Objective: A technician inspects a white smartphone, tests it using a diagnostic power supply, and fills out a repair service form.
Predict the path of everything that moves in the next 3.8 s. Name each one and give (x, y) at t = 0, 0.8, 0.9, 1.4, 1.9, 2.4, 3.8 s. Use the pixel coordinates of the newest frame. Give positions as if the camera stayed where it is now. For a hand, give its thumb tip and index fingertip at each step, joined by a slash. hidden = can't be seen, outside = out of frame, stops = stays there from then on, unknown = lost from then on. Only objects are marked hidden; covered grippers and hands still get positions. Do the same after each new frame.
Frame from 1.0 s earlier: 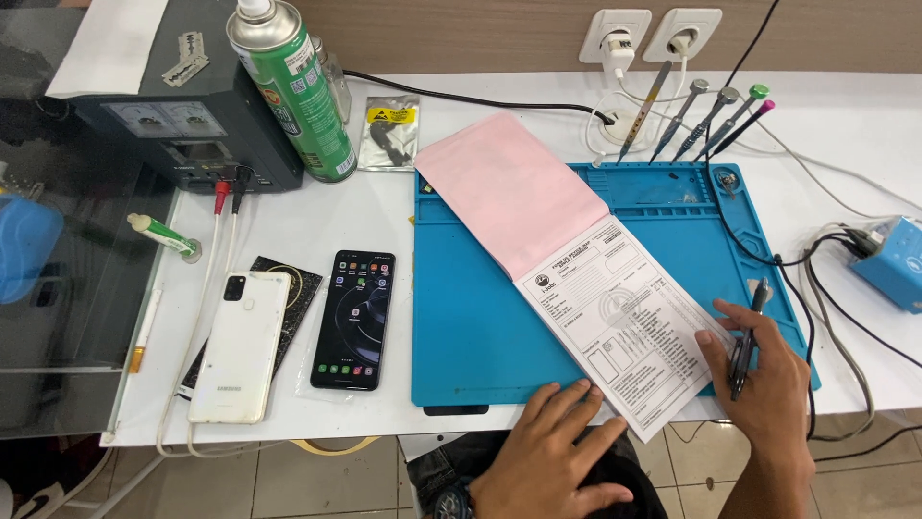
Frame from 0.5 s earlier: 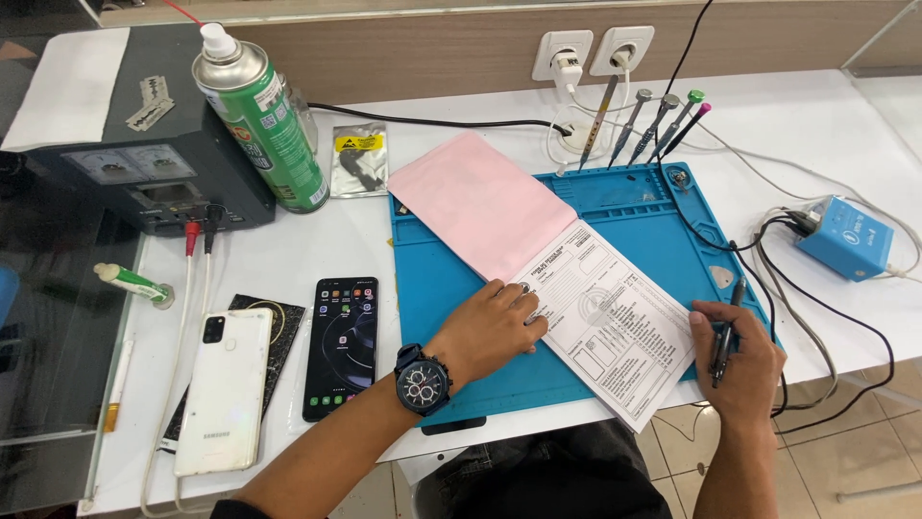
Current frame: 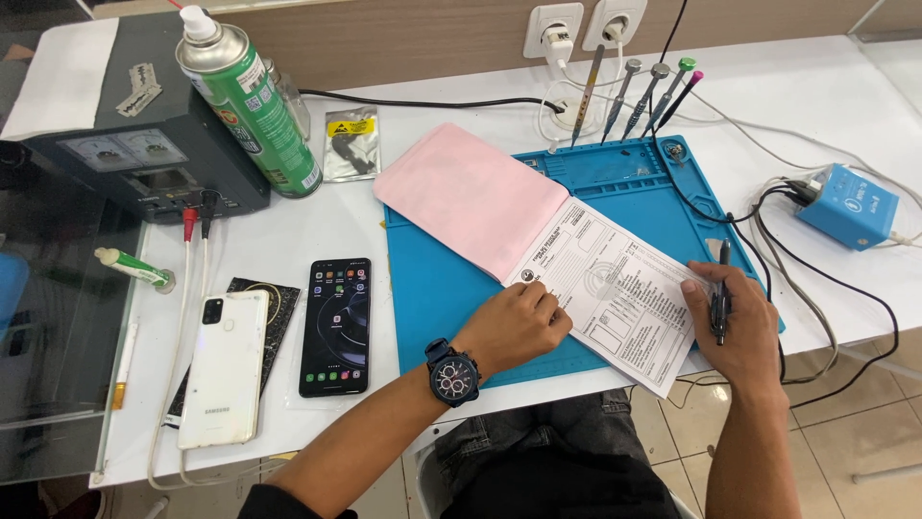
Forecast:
black ballpoint pen: (722, 293) (634, 223) (645, 229) (624, 230) (614, 235) (607, 236) (606, 237)
left hand: (541, 308)/(549, 316) (600, 311)/(562, 296) (601, 296)/(557, 290) (646, 277)/(653, 244) (628, 304)/(628, 272) (622, 307)/(615, 282) (621, 309)/(616, 283)
right hand: (687, 286)/(693, 270) (580, 209)/(556, 206) (589, 204)/(565, 211) (592, 202)/(601, 222) (584, 217)/(590, 225) (574, 233)/(582, 230) (572, 235)/(575, 232)

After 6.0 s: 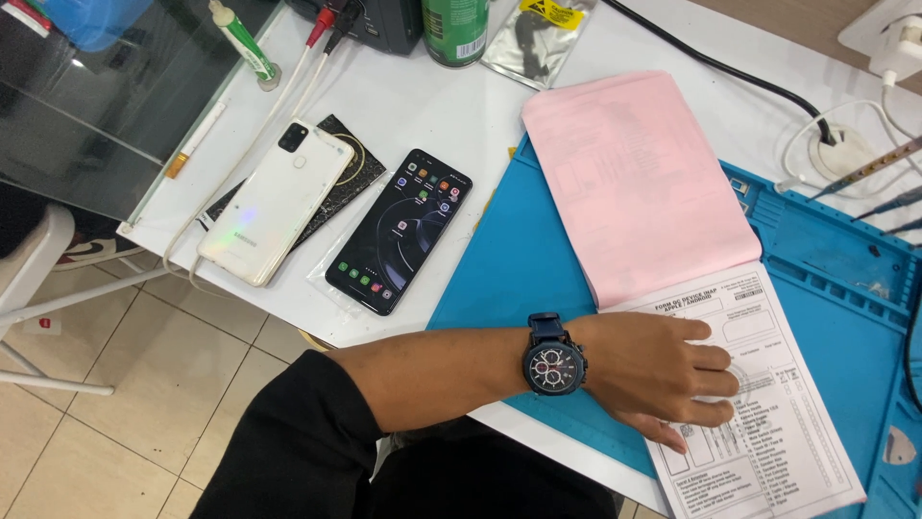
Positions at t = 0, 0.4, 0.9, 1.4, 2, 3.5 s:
black ballpoint pen: hidden (862, 365) (835, 368) (835, 363) (835, 356) (847, 423)
left hand: (683, 455)/(724, 408) (682, 453)/(712, 410) (663, 446)/(698, 388) (656, 434)/(698, 373) (655, 433)/(696, 376) (650, 338)/(656, 331)
right hand: (919, 417)/(893, 369) (768, 302)/(784, 295) (745, 315)/(747, 298) (736, 322)/(740, 303) (743, 326)/(750, 321) (716, 379)/(728, 374)

